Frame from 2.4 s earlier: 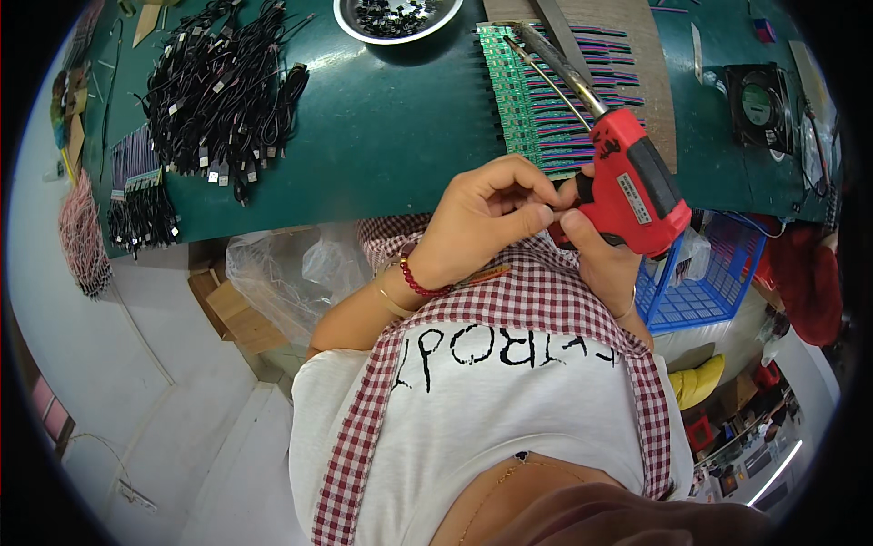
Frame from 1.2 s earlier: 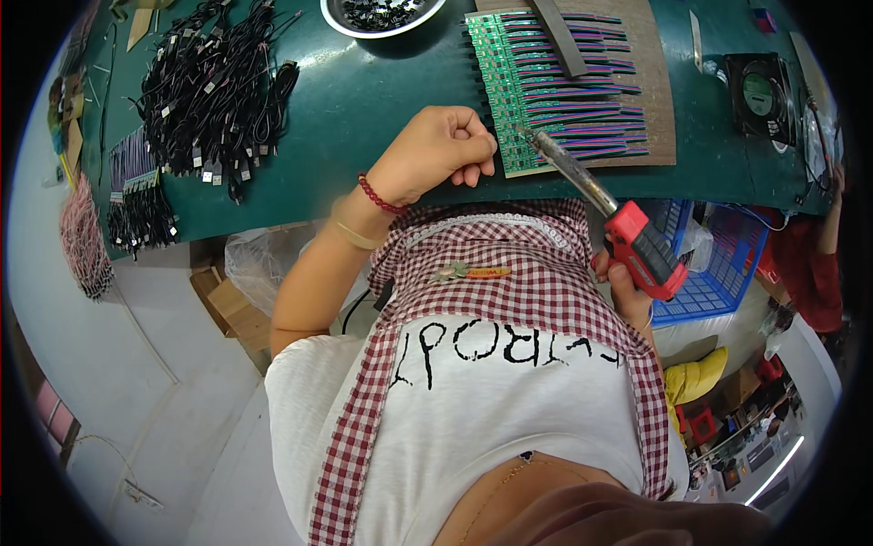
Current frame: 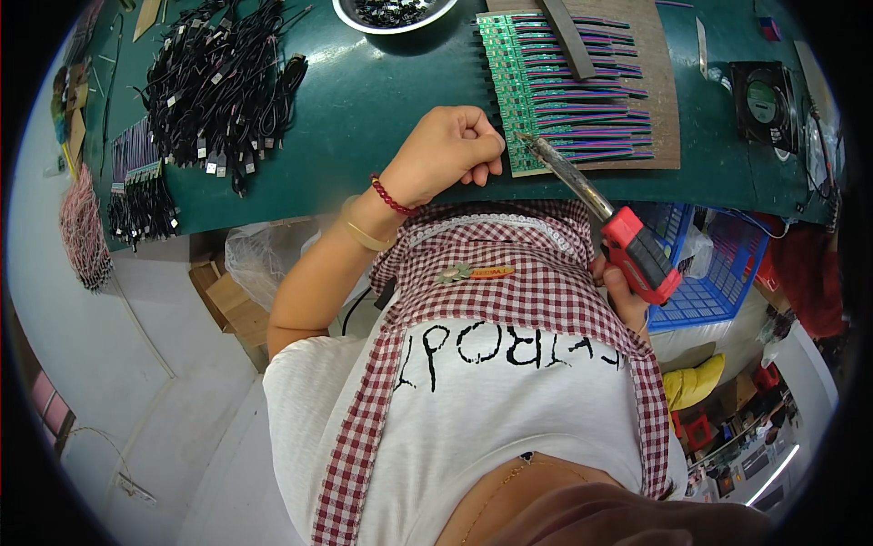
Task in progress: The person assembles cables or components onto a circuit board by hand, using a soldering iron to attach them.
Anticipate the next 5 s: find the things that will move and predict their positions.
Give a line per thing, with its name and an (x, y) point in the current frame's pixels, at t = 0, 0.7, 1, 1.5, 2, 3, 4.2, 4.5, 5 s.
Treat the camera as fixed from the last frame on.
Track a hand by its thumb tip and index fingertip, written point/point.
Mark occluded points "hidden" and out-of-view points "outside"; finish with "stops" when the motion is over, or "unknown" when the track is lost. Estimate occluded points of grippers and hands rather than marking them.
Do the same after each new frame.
red soldering gun: (628, 240) (634, 241) (653, 239) (688, 235) (697, 231) (610, 173) (628, 249) stops
small black connector: hidden hidden hidden hidden hidden (546, 204) (503, 149) stops
left hand: (501, 145)/(494, 151) (499, 146)/(494, 151) (485, 133)/(476, 143) outside outside (541, 210)/(556, 190) (505, 151)/(493, 161) stops
right hand: (597, 268)/(599, 257) (604, 271)/(604, 260) (624, 269)/(619, 244) (668, 262)/(659, 224) (677, 258)/(667, 215) (551, 220)/(560, 194) (599, 276)/(601, 264) stops

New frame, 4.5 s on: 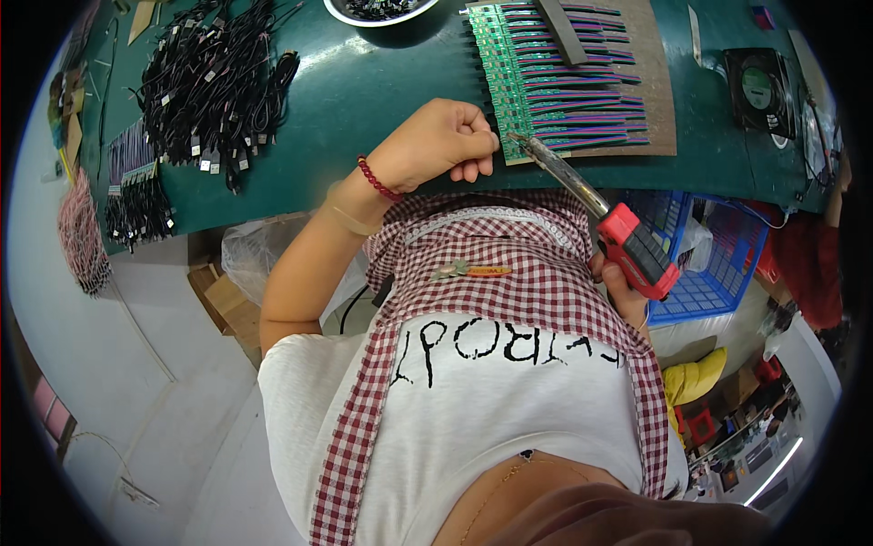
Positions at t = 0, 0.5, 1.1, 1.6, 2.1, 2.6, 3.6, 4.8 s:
red soldering gun: (625, 236) (621, 236) (628, 241) (680, 228) (692, 222) (645, 129) (642, 232) (623, 243)
small black connector: hidden hidden hidden hidden hidden (529, 115) (498, 154) (499, 151)
left hand: (498, 141)/(486, 151) (496, 143)/(487, 152) (497, 142)/(486, 151) outside outside (515, 99)/(519, 115) (495, 153)/(490, 161) (495, 152)/(491, 160)
right hand: (594, 265)/(597, 254) (591, 265)/(595, 254) (599, 270)/(600, 255) (657, 261)/(648, 215) (672, 253)/(658, 208) (573, 167)/(600, 121) (624, 267)/(618, 231) (595, 272)/(596, 261)

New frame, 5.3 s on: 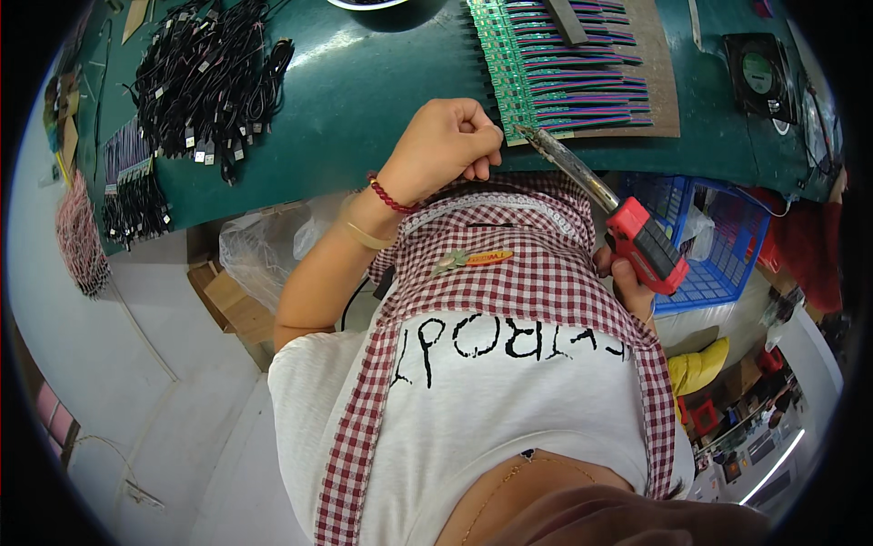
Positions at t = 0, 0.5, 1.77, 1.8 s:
red soldering gun: (633, 231) (637, 231) (705, 175) (703, 173)
left hand: (500, 135)/(492, 143) (501, 134)/(493, 142) (363, 88)/(345, 74) (381, 88)/(365, 70)
right hand: (607, 260)/(606, 250) (606, 260)/(610, 243) (691, 212)/(670, 163) (689, 209)/(669, 161)

